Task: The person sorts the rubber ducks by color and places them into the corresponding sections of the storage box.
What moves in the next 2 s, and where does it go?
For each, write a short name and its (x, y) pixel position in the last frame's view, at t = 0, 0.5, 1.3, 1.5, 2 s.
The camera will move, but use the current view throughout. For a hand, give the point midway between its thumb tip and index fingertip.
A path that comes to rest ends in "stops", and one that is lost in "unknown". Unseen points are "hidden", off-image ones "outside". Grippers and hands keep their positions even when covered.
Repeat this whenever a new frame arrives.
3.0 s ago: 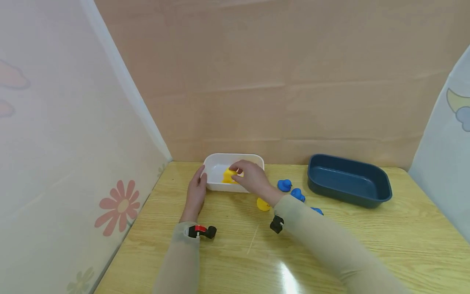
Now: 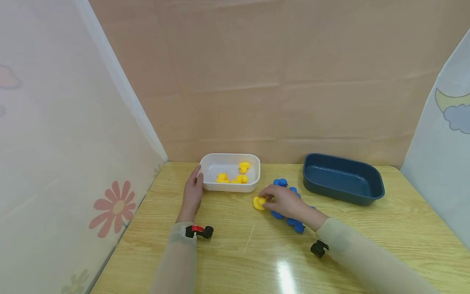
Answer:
yellow rubber duck: (259, 203) (259, 198) (249, 177) (244, 174) (233, 175)
right hand: (264, 204) (265, 199) (255, 179) (250, 177) (238, 175)

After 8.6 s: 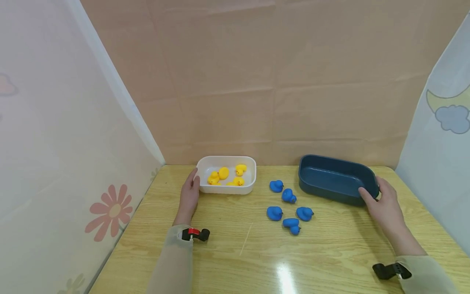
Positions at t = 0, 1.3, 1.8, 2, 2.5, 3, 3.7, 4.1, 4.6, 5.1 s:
dark blue plastic tub: (339, 180) (332, 178) (327, 176) (324, 176) (322, 175) (322, 175) hidden hidden (323, 176) (323, 176)
left hand: (199, 172) (198, 172) (199, 172) (198, 173) (198, 173) (196, 172) (226, 167) (248, 171) (272, 175) (287, 185)
right hand: (379, 184) (371, 182) (364, 178) (361, 177) stops

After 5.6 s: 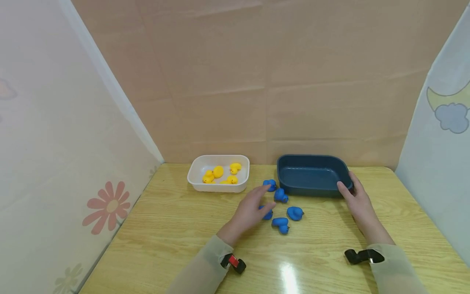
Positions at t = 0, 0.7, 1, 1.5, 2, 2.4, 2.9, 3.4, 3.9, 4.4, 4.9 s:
blue rubber duck: (267, 213) (266, 211) (266, 213) (265, 212) (267, 208) (274, 193) (282, 181) (286, 175) (292, 183) stops
left hand: (277, 196) (275, 209) (274, 212) (272, 214) (274, 209) (281, 195) (289, 180) (294, 176) (288, 175) (281, 177) (277, 179)

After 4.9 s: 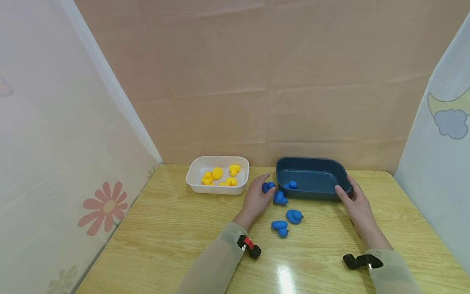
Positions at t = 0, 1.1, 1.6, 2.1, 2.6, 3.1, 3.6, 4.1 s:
blue rubber duck: (269, 187) (269, 187) (269, 188) (269, 189) (268, 187) (269, 182) (275, 175) (290, 174)
left hand: (277, 182) (275, 186) (275, 187) (275, 189) (275, 186) (275, 182) (282, 174) (298, 173)

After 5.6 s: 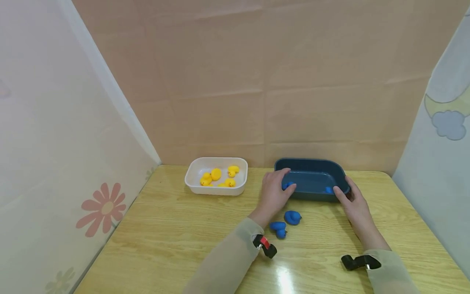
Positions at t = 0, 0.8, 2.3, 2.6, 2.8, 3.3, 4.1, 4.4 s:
blue rubber duck: (278, 229) (278, 229) (278, 229) (278, 229) (279, 229) (280, 228) (278, 208) (278, 199)
left hand: (298, 178) (286, 189) (289, 225) (286, 227) (285, 228) (284, 229) (280, 209) (281, 200)

